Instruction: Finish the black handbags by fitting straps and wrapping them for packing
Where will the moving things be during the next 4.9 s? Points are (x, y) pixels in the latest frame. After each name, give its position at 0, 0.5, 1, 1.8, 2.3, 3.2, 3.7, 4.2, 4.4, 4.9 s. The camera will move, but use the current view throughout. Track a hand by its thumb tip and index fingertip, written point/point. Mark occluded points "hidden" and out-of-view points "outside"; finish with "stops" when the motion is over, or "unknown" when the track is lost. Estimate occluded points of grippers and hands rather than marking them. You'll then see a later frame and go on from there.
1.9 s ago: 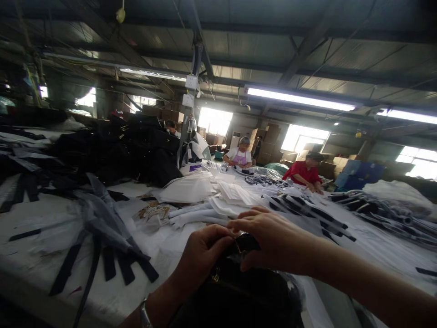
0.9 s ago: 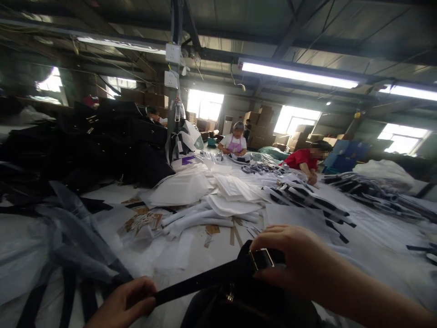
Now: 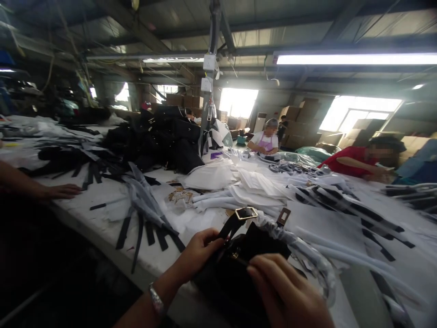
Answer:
black handbag with buckled strap: (246, 273) (239, 266) (233, 270) (234, 272) (235, 276) (234, 279) (242, 274) (244, 275) (251, 280) (251, 271)
left hand: (226, 237)/(228, 241) (225, 238)/(230, 238) (223, 239)/(228, 238) (223, 243)/(227, 237) (222, 247)/(225, 241) (223, 255)/(229, 242) (229, 249)/(232, 243) (235, 211)/(247, 215) (253, 231)/(261, 235) (262, 247)/(269, 248)
right hand: (254, 262)/(246, 250) (217, 251)/(218, 248) (226, 250)/(225, 245) (226, 242)/(226, 248) (224, 248)/(225, 241) (224, 247)/(224, 246) (230, 248)/(229, 246) (289, 233)/(274, 229) (304, 226)/(289, 223) (295, 245)/(275, 232)

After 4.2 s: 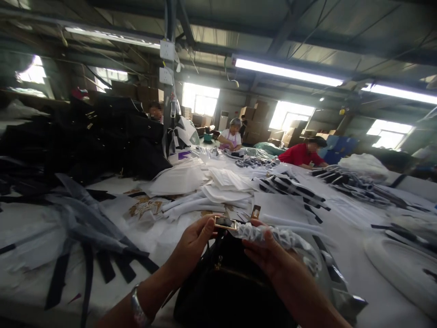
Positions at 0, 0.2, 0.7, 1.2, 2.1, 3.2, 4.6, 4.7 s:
black handbag with buckled strap: (232, 287) (240, 290) (238, 282) (245, 277) (237, 282) (242, 281) (249, 286) (248, 286)
left hand: (215, 220)/(226, 220) (236, 239)/(242, 239) (246, 253)/(251, 250) (250, 240)/(249, 252) (254, 246)/(247, 249) (249, 242)/(245, 239) (234, 252)/(251, 248) (224, 252)/(240, 249)
right hand: (266, 230)/(252, 228) (278, 222)/(263, 219) (274, 242)/(254, 231) (289, 230)/(270, 227) (267, 237)/(244, 232) (258, 242)/(250, 248) (275, 225)/(255, 222) (274, 226)/(255, 221)

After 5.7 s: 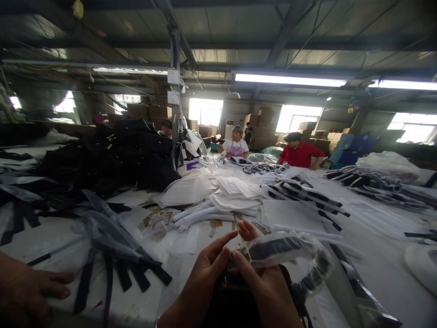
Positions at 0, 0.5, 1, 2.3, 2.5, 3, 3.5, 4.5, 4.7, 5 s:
black handbag with buckled strap: (242, 296) (250, 303) (246, 302) (244, 302) (245, 301) (244, 299) (242, 297) (242, 302) (241, 300) (241, 305)
left hand: (228, 246)/(237, 237) (228, 254)/(235, 270) (228, 259)/(225, 257) (228, 256)/(226, 245) (228, 255)/(230, 244) (230, 258)/(229, 244) (226, 258)/(227, 246) (240, 269)/(240, 260) (231, 260)/(237, 260) (240, 278)/(245, 283)
right hand: (239, 249)/(243, 226) (290, 234)/(274, 219) (236, 263)/(237, 262) (243, 266)/(237, 264) (244, 264)/(244, 267) (243, 264)/(238, 260) (240, 268)/(233, 263) (235, 266)/(234, 242) (233, 273)/(241, 244) (279, 249)/(259, 237)

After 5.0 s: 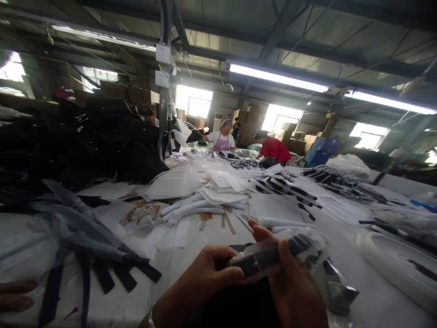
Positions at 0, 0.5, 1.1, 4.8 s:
black handbag with buckled strap: (246, 299) (240, 295) (243, 300) (249, 261)
left hand: (245, 273)/(246, 276) (241, 265)/(243, 271) (215, 253)/(218, 233) outside
right hand: (283, 242)/(260, 230) (243, 258)/(238, 237) (229, 258)/(229, 239) (222, 310)/(218, 314)

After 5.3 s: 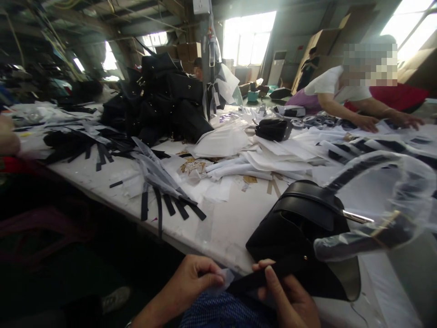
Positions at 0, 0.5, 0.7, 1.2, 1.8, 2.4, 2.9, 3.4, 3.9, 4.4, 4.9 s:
black handbag with buckled strap: (304, 237) (305, 238) (304, 238) (304, 236) (305, 237) (304, 236) (303, 233) (315, 236) (306, 234) (301, 232) (299, 232)
translucent plastic sleeve: (226, 279) (215, 292) (218, 291) (218, 290) (224, 286) (224, 281) (244, 279) (272, 274) (267, 270) (261, 269) (273, 265)
left hand: (226, 278)/(223, 287) (227, 292)/(223, 293) (229, 296)/(222, 291) (228, 282)/(229, 293) (232, 294)/(229, 289) (232, 282)/(229, 281) (263, 272)/(263, 271) (296, 257)/(294, 253) (270, 258)/(269, 264) (264, 257)/(263, 260) (268, 267)/(278, 266)
right hand: (266, 268)/(259, 262) (268, 265)/(263, 257) (268, 264)/(262, 256) (268, 262)/(264, 256) (268, 262)/(263, 256) (265, 263)/(260, 259) (270, 274)/(260, 268) (293, 274)/(279, 279) (278, 266)/(272, 285) (276, 257)/(274, 288) (281, 255)/(277, 282)

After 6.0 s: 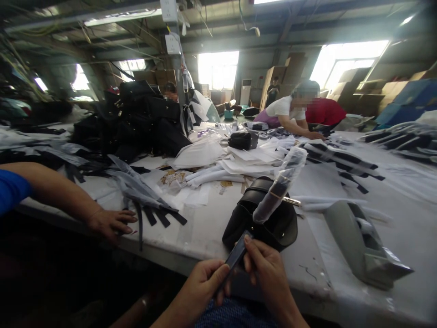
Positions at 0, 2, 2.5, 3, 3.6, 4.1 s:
black handbag with buckled strap: (262, 220) hidden (259, 231) stops
translucent plastic sleeve: (236, 255) hidden (244, 250) (244, 257) (242, 258) (244, 264)
piece of clear tape: hidden (392, 278) (391, 291) (249, 255) (245, 252) (248, 258)
right hand: (244, 236)/(245, 263) (395, 277)/(395, 281) (385, 283)/(386, 292) (251, 261)/(250, 269) (247, 250)/(250, 268) (255, 268)/(249, 263)

